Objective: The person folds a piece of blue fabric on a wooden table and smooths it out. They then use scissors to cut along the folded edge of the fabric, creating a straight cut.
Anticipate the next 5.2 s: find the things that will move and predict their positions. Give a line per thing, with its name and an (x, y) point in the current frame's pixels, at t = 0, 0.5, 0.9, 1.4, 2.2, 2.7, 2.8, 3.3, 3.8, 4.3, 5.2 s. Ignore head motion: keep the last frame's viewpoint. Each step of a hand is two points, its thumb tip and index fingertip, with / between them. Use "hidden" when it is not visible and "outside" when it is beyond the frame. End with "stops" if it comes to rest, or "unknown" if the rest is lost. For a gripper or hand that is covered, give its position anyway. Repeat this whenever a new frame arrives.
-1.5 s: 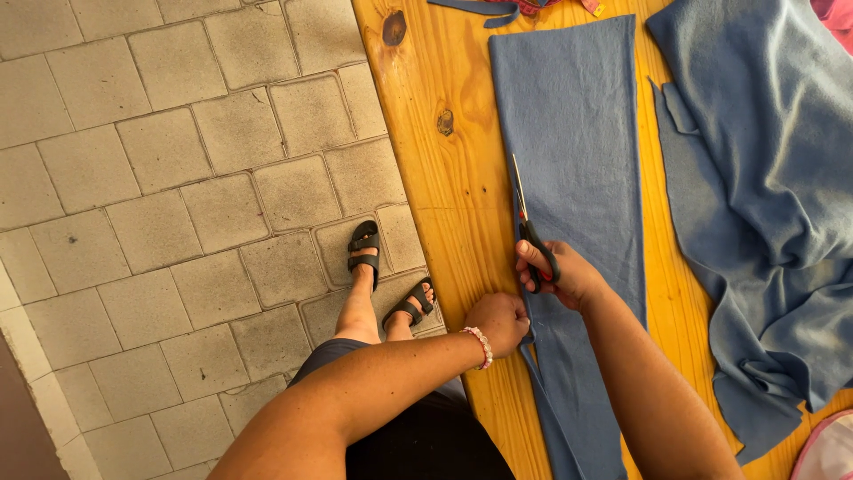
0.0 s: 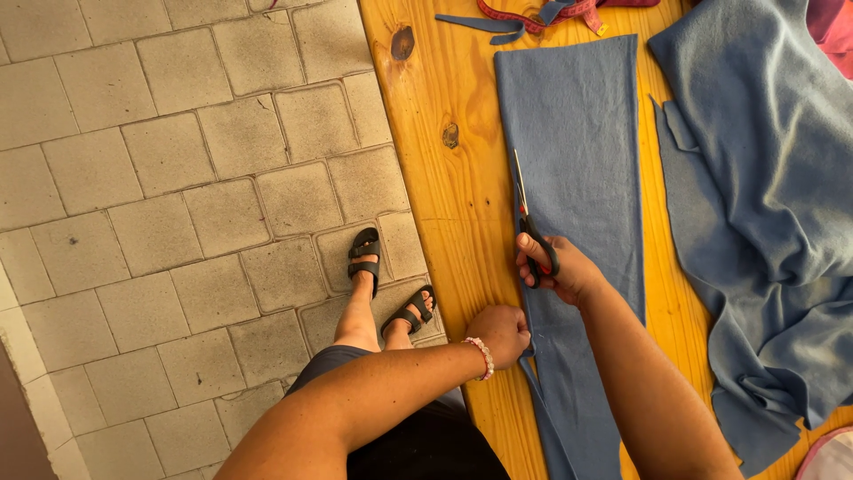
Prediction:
black and red scissors: (526, 221) (526, 214) (526, 210) (526, 201) (525, 188) (524, 181) (524, 182) (523, 173) (521, 166) (520, 157) (519, 142)
long thin blue fabric strip: (526, 352) (527, 352) (527, 351) (527, 352) (528, 348) (529, 346) (530, 344) (530, 336) (530, 331) (530, 324) (529, 313)
right hand: (515, 230)/(522, 261) (515, 224)/(522, 255) (513, 221)/(523, 251) (514, 213)/(522, 245) (512, 199)/(522, 232) (510, 192)/(519, 226) (510, 193)/(520, 226) (510, 185)/(520, 219) (509, 181)/(522, 214) (508, 173)/(519, 205) (509, 154)/(513, 192)

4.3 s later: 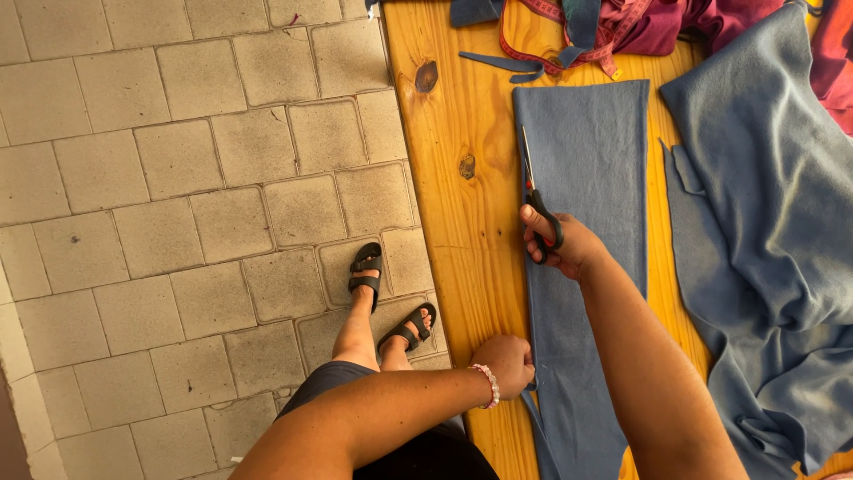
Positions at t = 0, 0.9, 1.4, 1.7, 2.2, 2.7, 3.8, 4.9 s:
black and red scissors: (533, 192) (532, 178) (530, 170) (529, 169) (529, 162) (527, 155) (525, 141) (527, 130)
long thin blue fabric strip: (533, 355) (533, 343) (532, 339) (531, 335) (532, 331) (532, 328) (530, 322) (530, 317)
right hand: (521, 207)/(529, 238) (523, 190)/(524, 225) (519, 181)/(521, 217) (518, 181)/(523, 216) (517, 175)/(525, 208) (516, 168)/(524, 200) (515, 150)/(519, 186) (517, 137)/(523, 175)

